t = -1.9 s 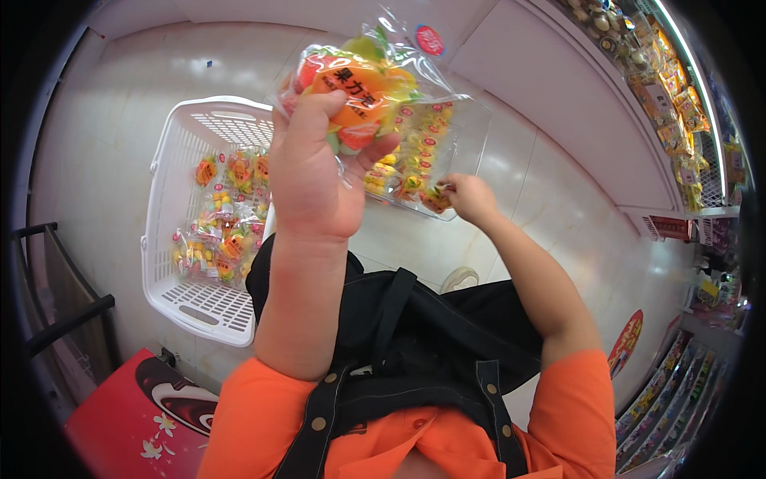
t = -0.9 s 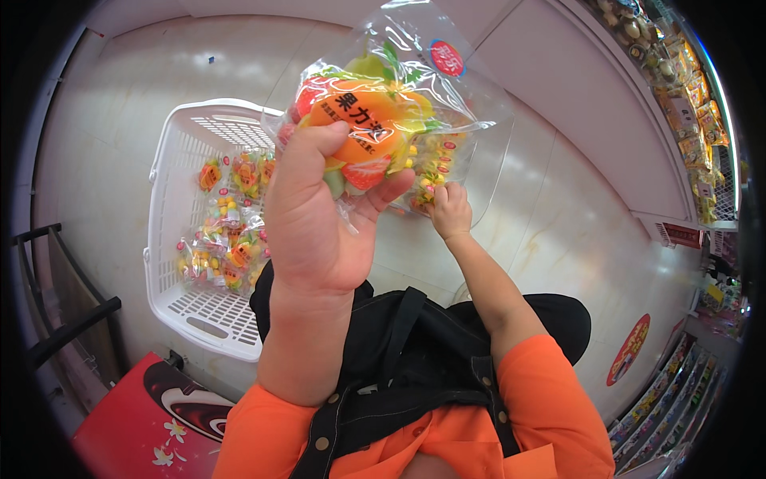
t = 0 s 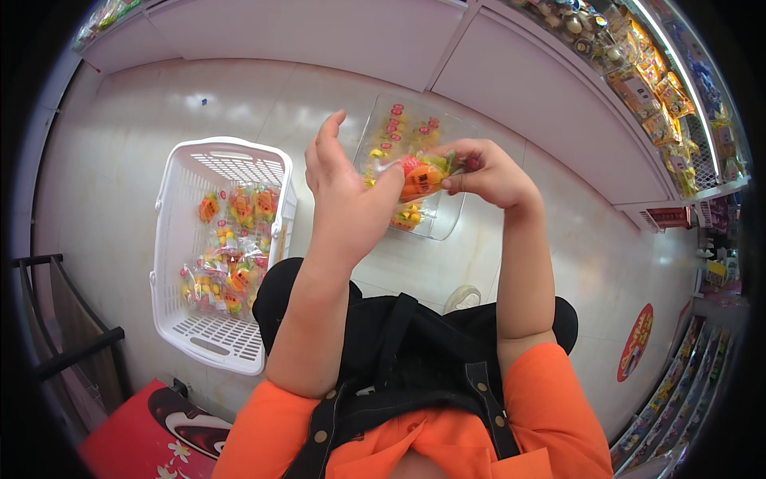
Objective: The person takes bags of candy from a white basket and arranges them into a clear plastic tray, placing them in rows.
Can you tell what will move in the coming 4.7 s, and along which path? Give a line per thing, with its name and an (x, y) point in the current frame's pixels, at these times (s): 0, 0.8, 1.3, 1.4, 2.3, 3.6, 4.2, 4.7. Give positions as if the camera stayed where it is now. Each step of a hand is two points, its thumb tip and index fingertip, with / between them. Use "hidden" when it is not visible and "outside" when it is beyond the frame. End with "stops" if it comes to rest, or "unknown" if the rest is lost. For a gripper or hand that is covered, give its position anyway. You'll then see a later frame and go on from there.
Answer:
fruit candy bag: (420, 177) (407, 221) (397, 222) (399, 223) (400, 223) (400, 223) hidden hidden
left hand: (385, 169)/(342, 124) (394, 175)/(358, 130) (374, 177)/(342, 132) (375, 172)/(348, 133) (406, 248)/(400, 242) (417, 249)/(400, 236) (395, 231)/(393, 230) (396, 233)/(392, 231)
right hand: (444, 190)/(427, 163) (415, 218)/(415, 221) (412, 218)/(412, 221) (414, 222)/(414, 224) (426, 204)/(423, 184) (417, 196)/(421, 193) (435, 195)/(416, 200) (426, 195)/(406, 207)

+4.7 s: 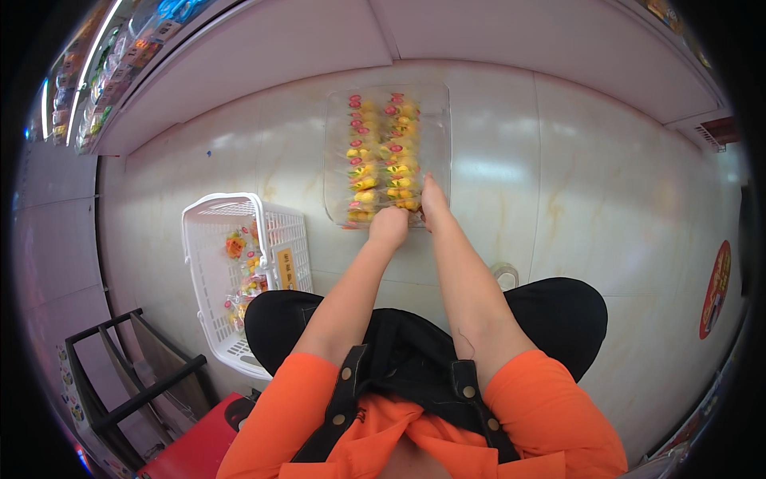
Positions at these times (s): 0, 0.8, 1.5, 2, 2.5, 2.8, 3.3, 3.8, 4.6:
clear plastic tray: (388, 156) (390, 160) (396, 164) (391, 178) stops
fruit candy bag: hidden hidden hidden hidden hidden hidden hidden (256, 294) (242, 156)
fruit candy bag: hidden hidden hidden hidden hidden hidden hidden (255, 294) (263, 153)
fruit candy bag: hidden hidden hidden hidden hidden hidden hidden (254, 297) (215, 181)
left hand: (407, 222)/(403, 221) (333, 185)/(335, 200) (359, 198)/(361, 227) (208, 266)/(199, 259) (291, 273)/(259, 262) (304, 278)/(279, 263) (311, 299)/(302, 286) (267, 300)/(260, 299) (214, 192)/(241, 147)
right hand: (429, 173)/(418, 189) (436, 171)/(416, 176) (429, 123)/(426, 136) (448, 85)/(460, 79) (396, 90)/(408, 66) (360, 102)/(364, 73) (286, 191)/(255, 156) (339, 201)/(318, 159) (337, 154)/(363, 88)

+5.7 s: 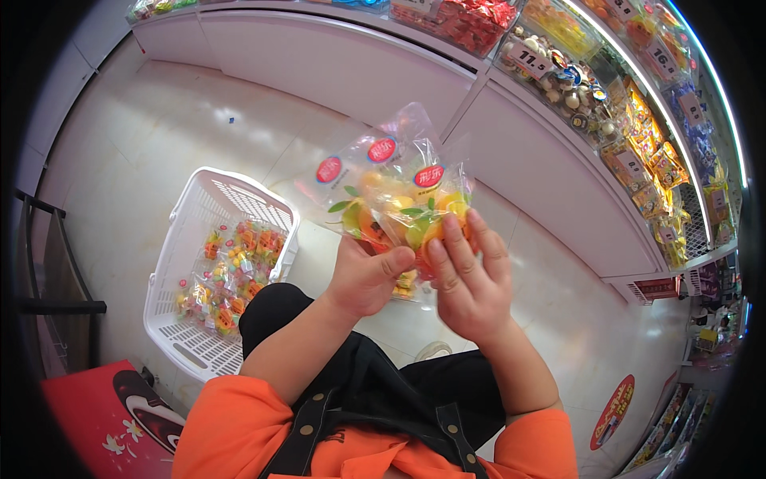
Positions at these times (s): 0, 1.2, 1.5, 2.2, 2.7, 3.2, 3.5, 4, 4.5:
fruit candy bag: (433, 216) (455, 222) (459, 221) (440, 225) (440, 225) (440, 225) hidden hidden hidden
fruit candy bag: (393, 180) (351, 167) (370, 170) (404, 196) (452, 232) (467, 233) (450, 223) (439, 225) (442, 224)
fruit candy bag: (357, 210) (299, 181) (310, 175) (353, 184) (331, 180) (331, 187) (334, 190) (318, 194) (323, 193)
left hand: (402, 247)/(406, 196) (340, 190)/(324, 172) (350, 196)/(342, 175) (388, 215)/(382, 188) (349, 197)/(348, 181) (350, 199)/(350, 186) (351, 205)/(351, 190) (333, 204)/(334, 192) (340, 203)/(341, 190)
right hand: (439, 266)/(435, 239) (467, 219)/(468, 218) (458, 224)/(462, 225) (432, 179)/(433, 156) (490, 217)/(484, 216) (490, 218)/(482, 217) (472, 215)/(466, 214) (447, 249)/(447, 220) (446, 235)/(448, 223)

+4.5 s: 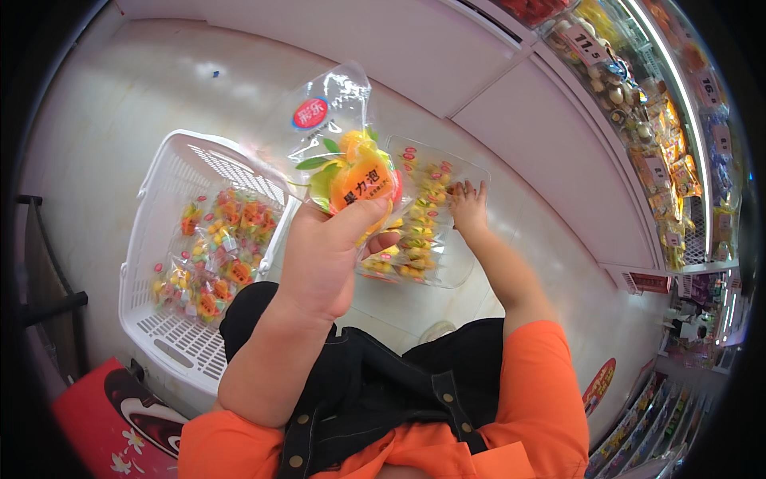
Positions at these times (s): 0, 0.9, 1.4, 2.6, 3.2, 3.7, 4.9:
fruit candy bag: (353, 177) (404, 136) (510, 217) (498, 262) (505, 270) (478, 287) (498, 256)
fruit candy bag: hidden hidden hidden (284, 152) (500, 244) (472, 282) (494, 254)
left hand: (381, 195)/(376, 173) (421, 180)/(402, 149) (481, 278)/(479, 208) (277, 218)/(280, 120) (510, 306)/(491, 217) (469, 317)/(479, 262) (462, 234)/(468, 177)
right hand: (457, 210)/(458, 197) (456, 204)/(456, 181) (513, 226)/(505, 192) (517, 269)/(509, 227) (528, 294)/(548, 233) (479, 325)/(493, 242) (519, 266)/(527, 243)

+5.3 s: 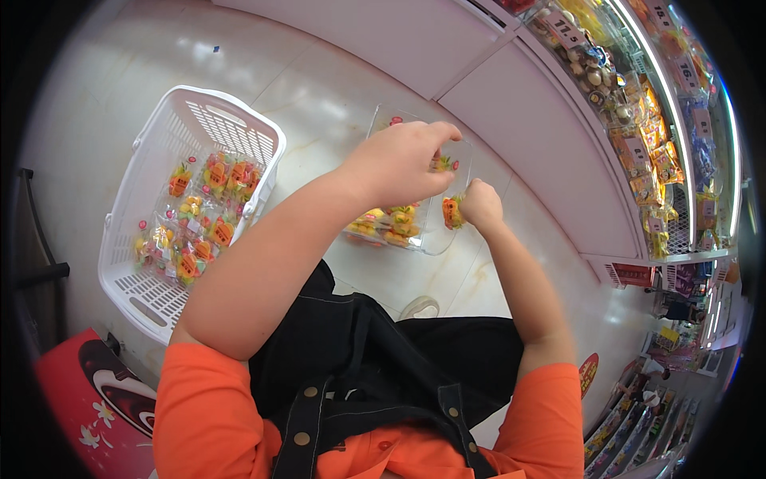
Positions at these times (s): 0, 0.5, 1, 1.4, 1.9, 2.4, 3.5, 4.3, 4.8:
fruit candy bag: (455, 211) hidden hidden hidden (437, 206) hidden hidden hidden hidden
fruit candy bag: (454, 208) hidden hidden hidden (438, 202) hidden hidden hidden hidden
fruit candy bag: hidden hidden hidden hidden hidden hidden hidden (177, 238) (431, 114)
fruit candy bag: hidden hidden hidden hidden hidden hidden hidden (162, 251) (398, 219)
left hand: (446, 171)/(451, 140) (450, 171)/(454, 140) (449, 172)/(452, 141) (449, 174)/(455, 146) (444, 177)/(445, 152) (440, 173)/(441, 148) (216, 231)/(187, 209) (194, 237)/(192, 229) (401, 207)/(426, 165)
right hand: (468, 203)/(472, 195) (429, 188)/(440, 185) (421, 182)/(432, 182) (412, 181)/(425, 174) (450, 194)/(457, 189) (446, 186)/(448, 187) (477, 152)/(487, 142) (449, 248)/(456, 212) (514, 183)/(502, 123)

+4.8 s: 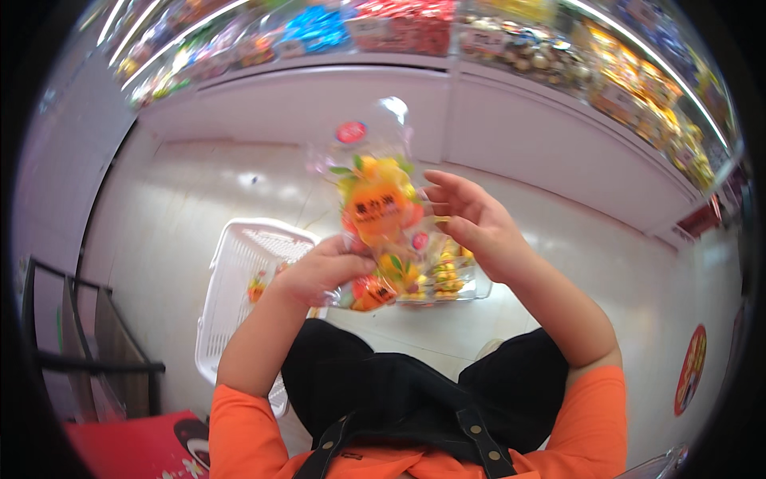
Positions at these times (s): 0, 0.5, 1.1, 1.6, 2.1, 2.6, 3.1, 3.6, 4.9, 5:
fruit candy bag: (377, 198) (539, 170) (442, 242) (445, 282) (494, 275) (485, 274) (476, 275) (473, 282) hidden hidden
fruit candy bag: (383, 278) (422, 244) (436, 232) (441, 280) (491, 273) (484, 272) (475, 273) (472, 279) hidden hidden
left hand: (374, 269)/(397, 233) (414, 255)/(428, 221) (453, 269)/(430, 217) (433, 301)/(440, 238) (418, 246)/(419, 231) (456, 278)/(456, 274) (454, 277)/(455, 273) (455, 278)/(454, 272) (284, 343)/(252, 333) (288, 346)/(255, 328)
right hand: (439, 219)/(428, 176) (553, 171)/(535, 153) (456, 241)/(486, 175) (452, 304)/(439, 250) (498, 273)/(512, 254) (488, 275)/(504, 260) (485, 265)/(490, 254) (473, 282)/(485, 270) (431, 259)/(443, 246) (436, 293)/(448, 282)

